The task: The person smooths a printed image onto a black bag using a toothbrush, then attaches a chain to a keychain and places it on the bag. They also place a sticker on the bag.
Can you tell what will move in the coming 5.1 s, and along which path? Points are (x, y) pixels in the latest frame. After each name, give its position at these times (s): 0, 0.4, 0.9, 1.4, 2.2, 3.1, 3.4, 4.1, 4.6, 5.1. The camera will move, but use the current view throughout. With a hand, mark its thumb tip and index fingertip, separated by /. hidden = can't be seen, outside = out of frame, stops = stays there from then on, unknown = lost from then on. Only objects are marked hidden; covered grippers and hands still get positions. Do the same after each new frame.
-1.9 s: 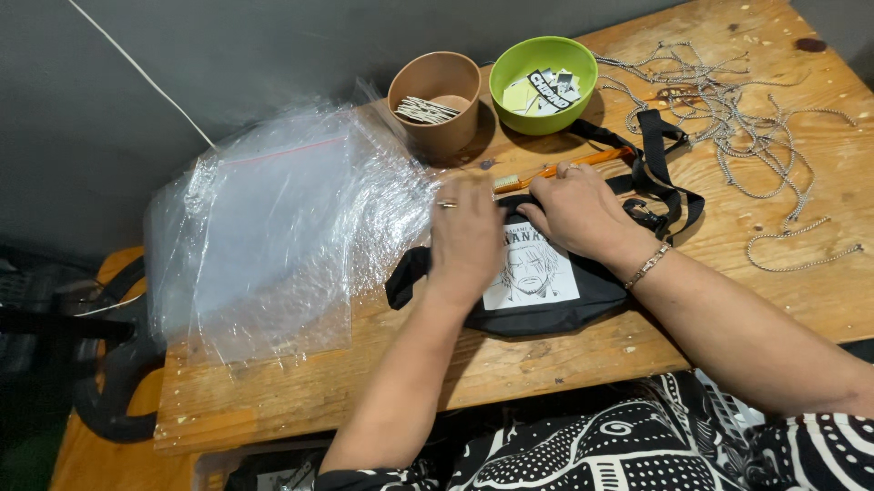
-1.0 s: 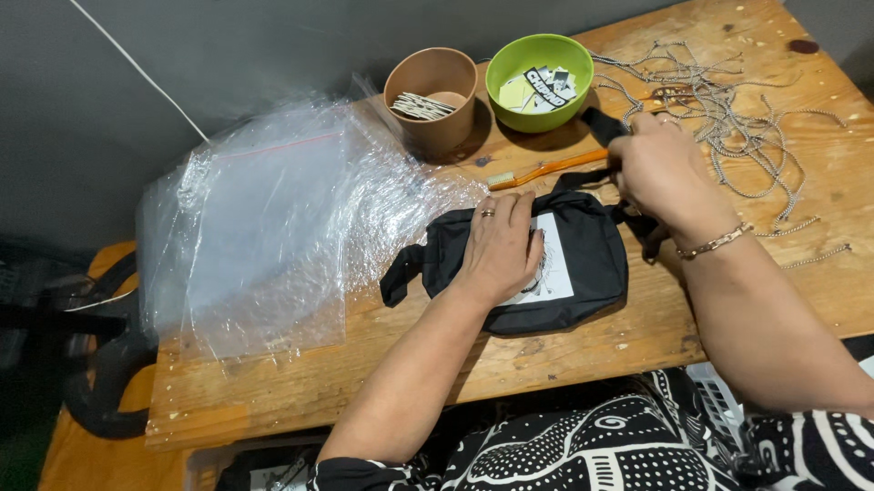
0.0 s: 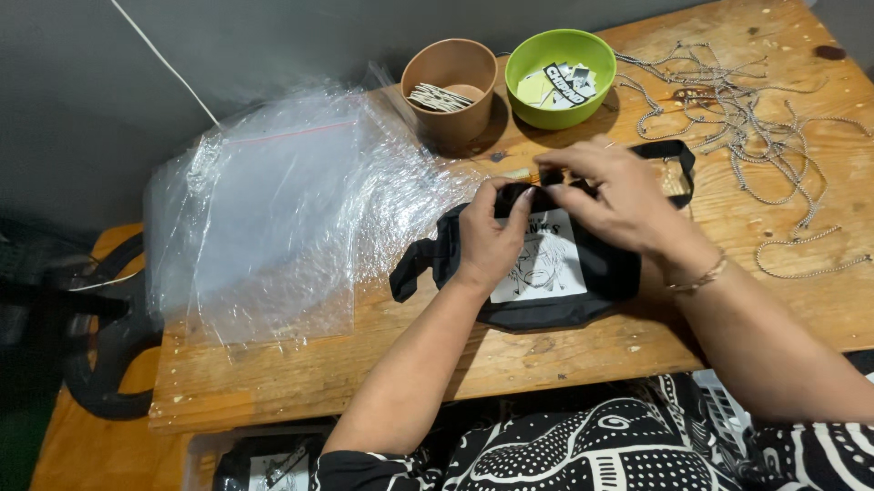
left hand: (530, 193)/(521, 186) (506, 184)/(493, 181) (528, 189)/(512, 172) (526, 194)/(513, 178) (490, 172)/(500, 173) (544, 201)/(542, 185) (527, 196)/(531, 196) (534, 195)/(521, 179) (506, 177)/(500, 172) (522, 194)/(513, 164)
right hand: (552, 193)/(540, 166) (586, 175)/(579, 164) (540, 213)/(540, 213) (525, 227)/(526, 161) (554, 227)/(555, 207) (540, 219)/(547, 218) (530, 224)/(533, 159) (541, 207)/(538, 196) (519, 227)/(519, 196) (553, 183)/(541, 171)

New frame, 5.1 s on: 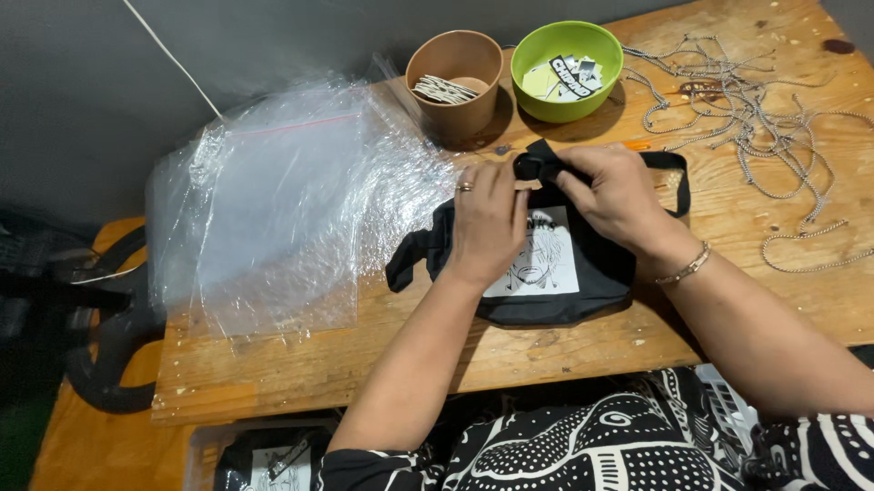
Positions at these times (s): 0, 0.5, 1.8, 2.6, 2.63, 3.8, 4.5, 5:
black bag with printed patch and strap: (533, 255) (536, 261) (540, 272) stops
left hand: (527, 187)/(519, 157) (535, 203)/(528, 202) (544, 217)/(523, 216) (547, 230)/(514, 223) (547, 231)/(514, 224) (545, 228)/(513, 214) (538, 224)/(502, 221) (536, 222)/(499, 221)
right hand: (558, 176)/(547, 164) (540, 164)/(533, 152) (529, 200)/(518, 198) (545, 161)/(531, 151) (542, 162)/(528, 153) (533, 206)/(541, 230) (548, 240)/(556, 235) (535, 236)/(524, 207)

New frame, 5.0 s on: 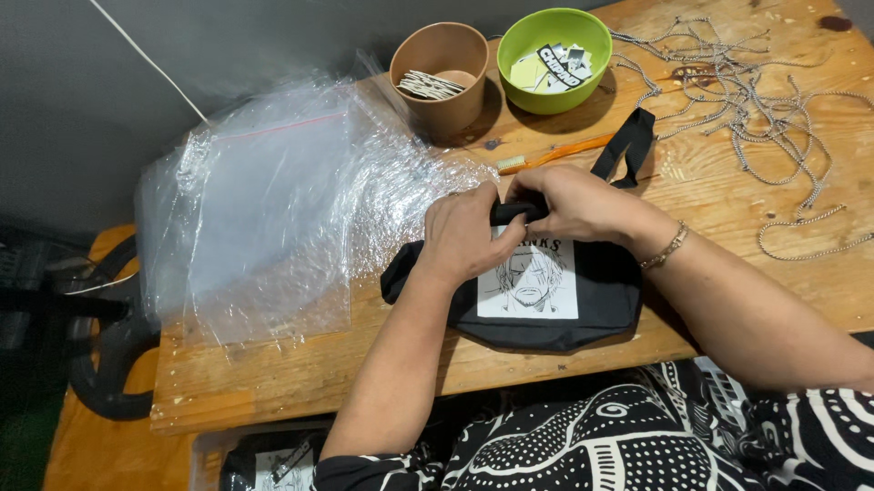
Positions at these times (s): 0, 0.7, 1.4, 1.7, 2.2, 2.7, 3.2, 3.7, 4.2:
black bag with printed patch and strap: (533, 276) (538, 274) (536, 272) (538, 267) (538, 262) (539, 258) (540, 260) (542, 263) (549, 270)
left hand: (527, 219)/(490, 218) (521, 204)/(490, 209) (512, 202)/(487, 209) (506, 201)/(487, 196) (536, 217)/(526, 180) (543, 223)/(537, 187) (544, 227)/(539, 195) (546, 227)/(541, 196) (547, 213)/(538, 215)
right hand: (527, 232)/(515, 203) (516, 226)/(532, 222) (522, 229)/(519, 202) (529, 222)/(522, 188) (544, 206)/(539, 170) (555, 174)/(608, 177) (572, 174)/(605, 158) (564, 193)/(557, 179) (546, 202)/(540, 208)

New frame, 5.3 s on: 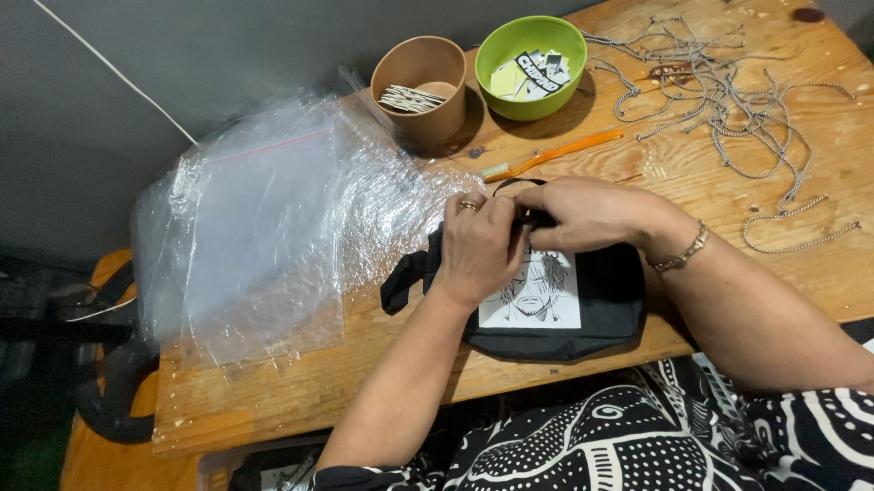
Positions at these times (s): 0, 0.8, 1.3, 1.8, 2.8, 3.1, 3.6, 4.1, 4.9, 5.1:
left hand: (523, 229)/(508, 222) (527, 224)/(491, 218) (524, 236)/(501, 181) (522, 234)/(507, 191) (522, 227)/(501, 220) (521, 227)/(499, 221) (530, 230)/(511, 221) (525, 220)/(503, 213) stops
right hand: (534, 240)/(527, 230) (532, 230)/(512, 204) (527, 240)/(521, 236) (522, 246)/(515, 235) (533, 250)/(525, 220) (529, 263)/(530, 241) (517, 265)/(542, 251) (516, 248)/(513, 225) (526, 250)/(509, 234) (523, 252)/(517, 243)

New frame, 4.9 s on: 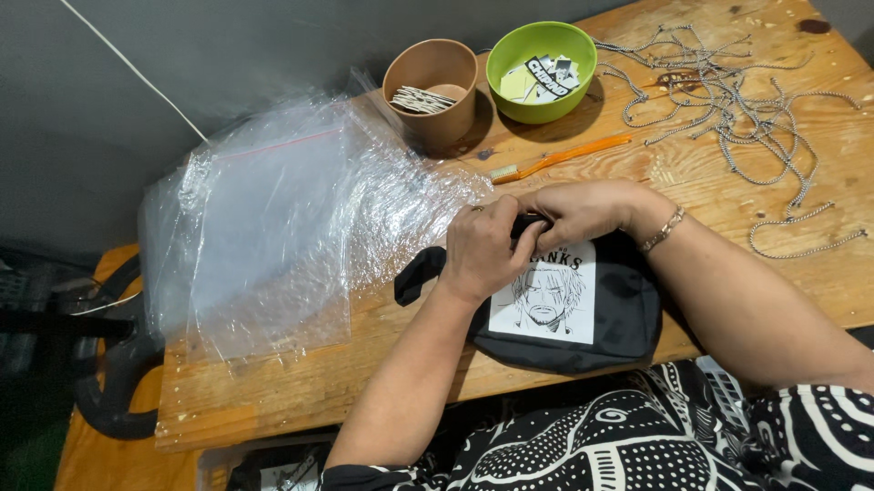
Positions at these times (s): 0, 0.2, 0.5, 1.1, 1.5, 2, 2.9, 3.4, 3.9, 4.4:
black bag with printed patch and strap: (549, 295) (544, 295) (540, 285) (540, 276) (543, 276) (544, 273) (544, 267) (545, 271) stops
left hand: (543, 224)/(516, 219) (534, 227)/(512, 217) (527, 217)/(508, 215) (522, 221)/(499, 214) (536, 214)/(519, 210) (518, 207)/(504, 218) (518, 205)/(506, 200) (506, 216)/(503, 191) (514, 230)/(510, 215) (514, 231)/(515, 195)
right hand: (534, 251)/(516, 235) (530, 253)/(524, 244) (523, 243)/(517, 201) (531, 237)/(535, 194) (563, 241)/(570, 211) (556, 220)/(574, 215) (544, 214)/(556, 194) (527, 199)/(552, 200) (526, 183)/(541, 174) (508, 251)/(529, 185)

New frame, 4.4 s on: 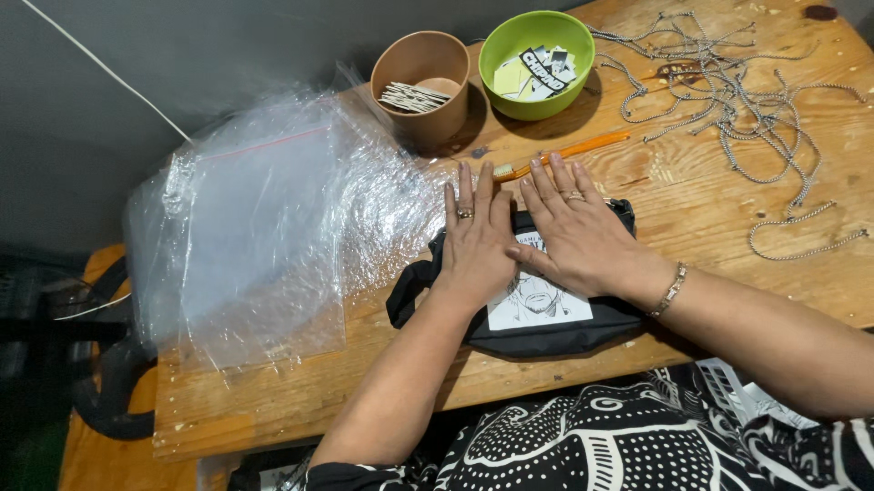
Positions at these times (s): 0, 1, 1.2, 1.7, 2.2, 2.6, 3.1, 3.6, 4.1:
black bag with printed patch and strap: (539, 280) (539, 282) (541, 282) (541, 279) (551, 272) (555, 267) (550, 267) (551, 270) (529, 237)
left hand: (510, 233)/(509, 195) (534, 233)/(511, 186) (531, 232)/(505, 194) (522, 222)/(508, 221) (499, 206)/(472, 219) (501, 202)/(478, 224) (495, 198)/(481, 200) (510, 215)/(494, 205) (536, 222)/(523, 183)
right hand: (504, 254)/(525, 184) (509, 257)/(522, 183) (523, 227)/(539, 173) (546, 205)/(560, 208) (566, 204)/(568, 207) (569, 197)/(574, 198) (569, 194)/(573, 199) (554, 199)/(569, 191) (543, 172)/(559, 131)

